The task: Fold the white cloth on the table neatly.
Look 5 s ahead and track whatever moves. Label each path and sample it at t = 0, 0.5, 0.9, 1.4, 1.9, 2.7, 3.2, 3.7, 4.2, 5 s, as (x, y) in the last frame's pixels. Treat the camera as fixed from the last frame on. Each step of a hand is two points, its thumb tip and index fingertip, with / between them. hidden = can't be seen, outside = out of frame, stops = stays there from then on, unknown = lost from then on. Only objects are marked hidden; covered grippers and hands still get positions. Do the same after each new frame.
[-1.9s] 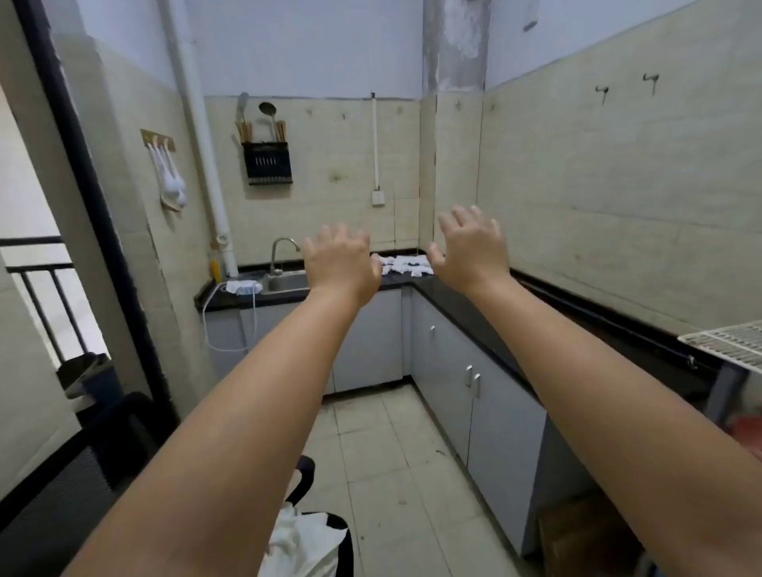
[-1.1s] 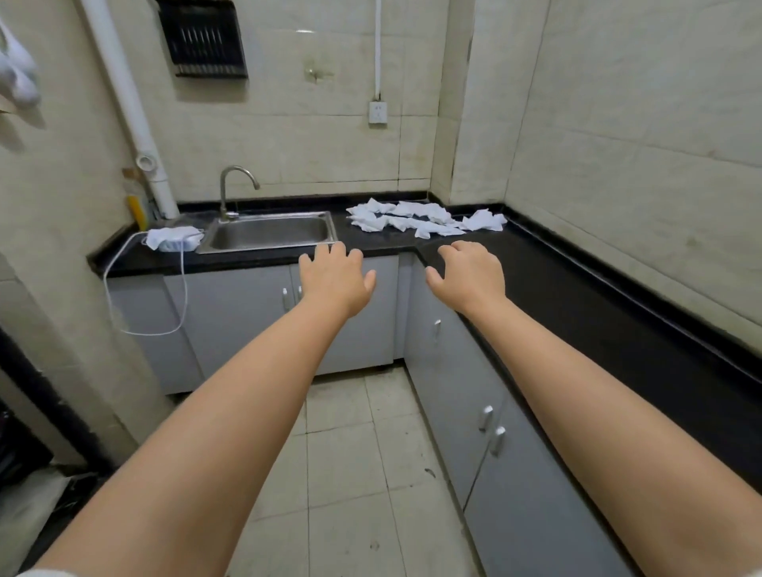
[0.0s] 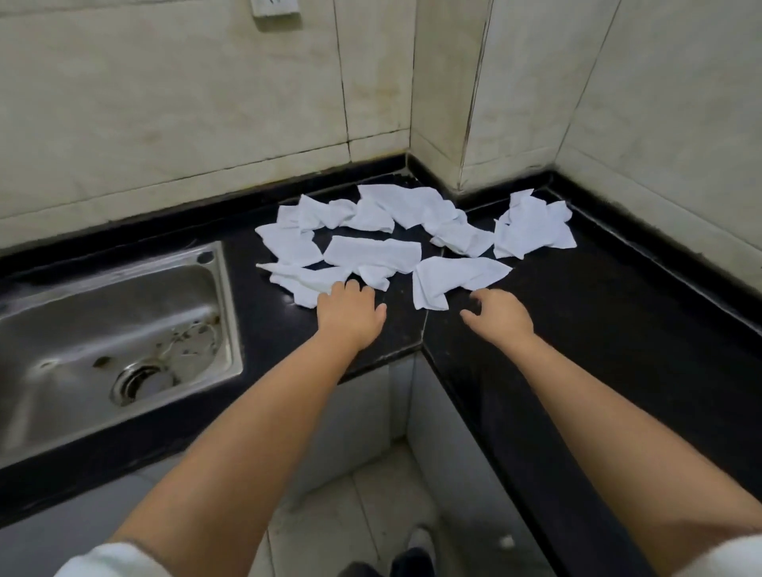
white cloth: (452, 277) (446, 269) (489, 305) (691, 320) (645, 485) (621, 499) outside (668, 489) (661, 472) (633, 424)
left hand: (382, 299)/(362, 294) (409, 287)/(414, 270) (470, 301)/(467, 314) (673, 243)/(676, 250) (552, 424)/(537, 421) (596, 408)/(600, 409) (662, 372)/(650, 375) (622, 430)/(623, 419) (611, 437)/(622, 402) (546, 372)/(550, 346)
right hand: (463, 308)/(471, 293) (451, 295)/(448, 298) (522, 331)/(514, 328) outside outside outside/(735, 565) outside outside (741, 563)/(733, 564) (591, 414)/(587, 415)

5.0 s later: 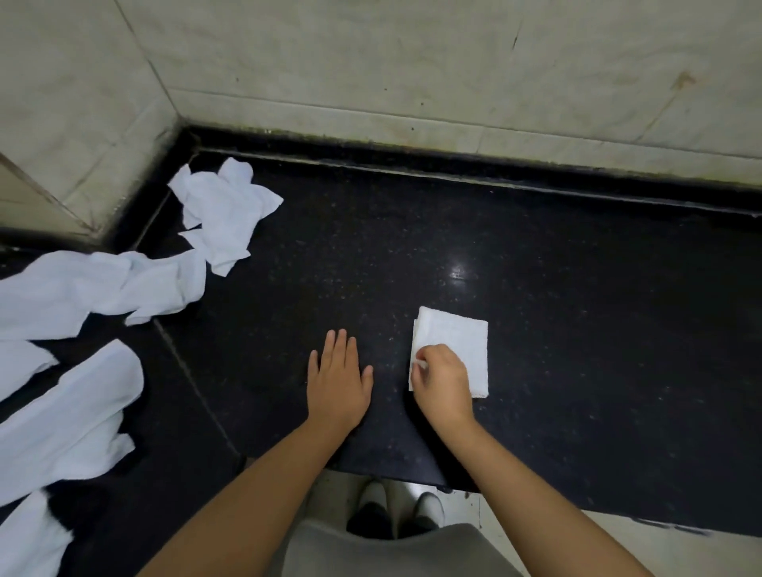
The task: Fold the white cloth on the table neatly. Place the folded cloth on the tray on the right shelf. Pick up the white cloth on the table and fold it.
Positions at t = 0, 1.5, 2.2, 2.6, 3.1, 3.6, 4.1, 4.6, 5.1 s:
white cloth: (454, 350) outside outside outside outside outside hidden hidden hidden
left hand: (367, 358)/(349, 328) outside outside outside outside outside unknown
right hand: (423, 361)/(420, 363) outside outside outside outside outside outside outside outside

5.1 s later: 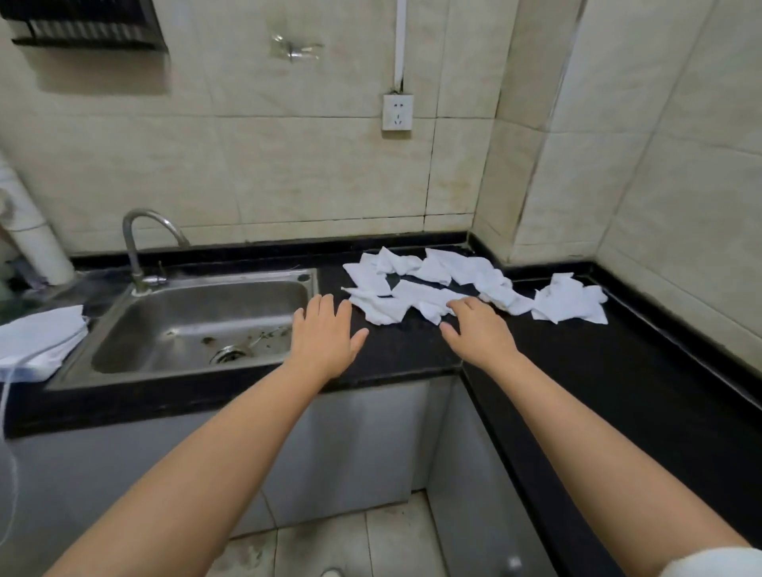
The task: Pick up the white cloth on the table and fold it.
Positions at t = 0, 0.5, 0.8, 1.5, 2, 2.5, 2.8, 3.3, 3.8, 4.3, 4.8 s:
white cloth: (377, 307) (377, 307) (380, 304) (395, 328) (397, 335) (429, 292) (579, 267) (580, 421) (582, 436) (585, 448) (583, 448)
left hand: (363, 325)/(343, 302) (360, 302)/(352, 291) (364, 300)/(366, 291) (368, 316)/(374, 311) (370, 312)/(374, 314) (420, 258)/(420, 266) (538, 233)/(543, 244) (525, 388)/(526, 397) (574, 380)/(579, 385) (583, 391)/(585, 397) (567, 392)/(573, 393)
right hand: (443, 321)/(450, 303) (400, 307)/(403, 298) (407, 326)/(404, 321) (414, 346)/(420, 341) (418, 326)/(427, 320) (478, 287)/(477, 285) (637, 275)/(639, 271) (603, 475)/(599, 474) (658, 483)/(654, 485) (671, 505)/(661, 506) (661, 501)/(669, 501)

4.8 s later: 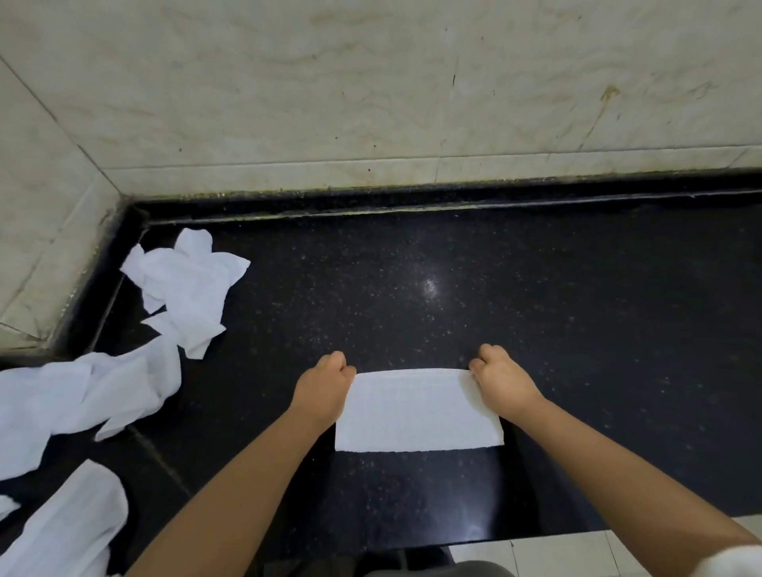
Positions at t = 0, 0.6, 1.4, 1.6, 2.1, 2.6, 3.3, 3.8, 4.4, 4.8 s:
white cloth: (416, 410) (400, 387) (401, 390) (398, 392) (355, 394) (342, 400) (345, 400) (354, 396) (354, 392) (358, 392)
left hand: (341, 383)/(344, 377) (326, 416)/(321, 428) (347, 393)/(330, 358) (347, 393)/(330, 358) (257, 447)/(238, 411) (273, 449)/(260, 410) (316, 365)/(317, 358) (331, 354)/(334, 356) (334, 433)/(332, 430) (343, 447)/(337, 431)
right hand: (480, 371)/(473, 358) (481, 415)/(477, 417) (470, 404)/(479, 404) (465, 397)/(466, 398) (340, 419)/(331, 417) (345, 454)/(327, 435) (376, 358)/(377, 337) (398, 354)/(392, 360) (385, 467)/(380, 448) (390, 420)/(384, 416)

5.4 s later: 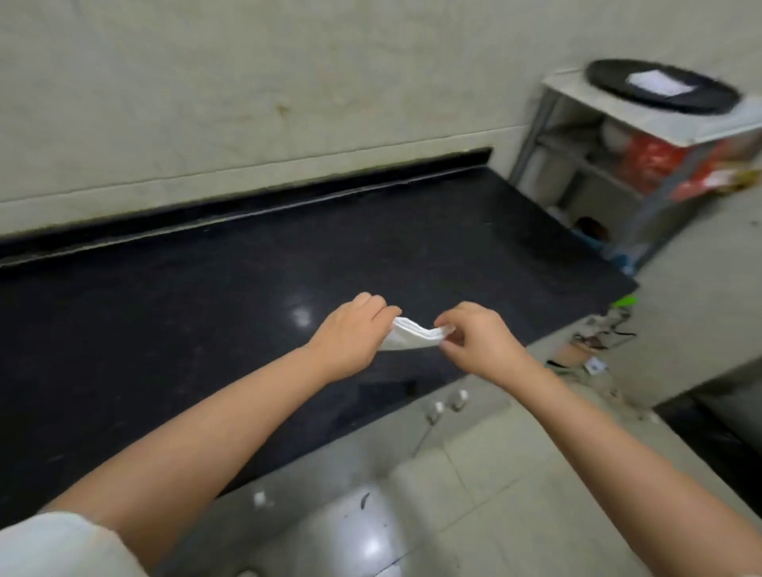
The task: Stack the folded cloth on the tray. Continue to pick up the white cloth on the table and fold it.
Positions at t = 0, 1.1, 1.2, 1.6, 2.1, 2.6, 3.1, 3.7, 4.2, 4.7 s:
white cloth: (412, 335) (747, 70) (738, 59) (712, 25) (696, 61) (693, 68) (715, 61) hidden hidden hidden
left hand: (383, 328)/(391, 313) (728, 53)/(722, 55) (718, 44)/(716, 48) (687, 31)/(681, 26) (671, 80)/(665, 76) (674, 88)/(664, 85) (655, 75)/(635, 74) (610, 237)/(571, 254) unknown
right hand: (447, 338)/(433, 326) outside outside/(759, 48) (710, 35)/(699, 37) (692, 75)/(683, 79) (684, 90)/(680, 97) (684, 65)/(672, 70) (606, 158)/(565, 136) outside outside

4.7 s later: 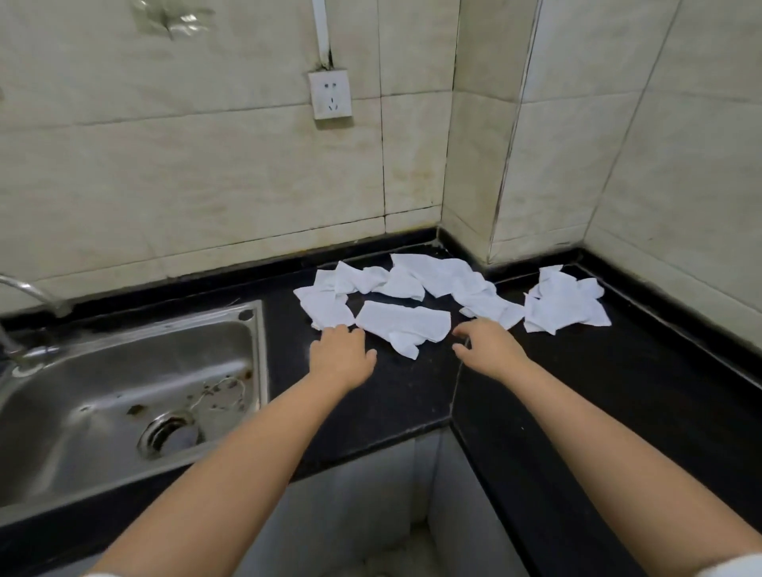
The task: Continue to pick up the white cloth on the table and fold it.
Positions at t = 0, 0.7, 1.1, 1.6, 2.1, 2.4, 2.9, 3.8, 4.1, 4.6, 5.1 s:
white cloth: (404, 325) (404, 320) (446, 303) (650, 348) (599, 534) (609, 529) (608, 535) (647, 512) (652, 520) (648, 519) (627, 483)
left hand: (372, 346)/(356, 339) (394, 314)/(393, 325) (433, 256)/(431, 269) (599, 301)/(604, 306) (533, 462)/(538, 471) (575, 435)/(573, 437) (583, 443)/(586, 447) (548, 461)/(559, 456) (600, 456)/(610, 431) (598, 465)/(608, 433) (586, 443)/(598, 418)
right hand: (456, 342)/(454, 329) (433, 338)/(434, 340) (494, 295)/(494, 298) outside outside outside outside outside outside outside (705, 528)/(699, 530)

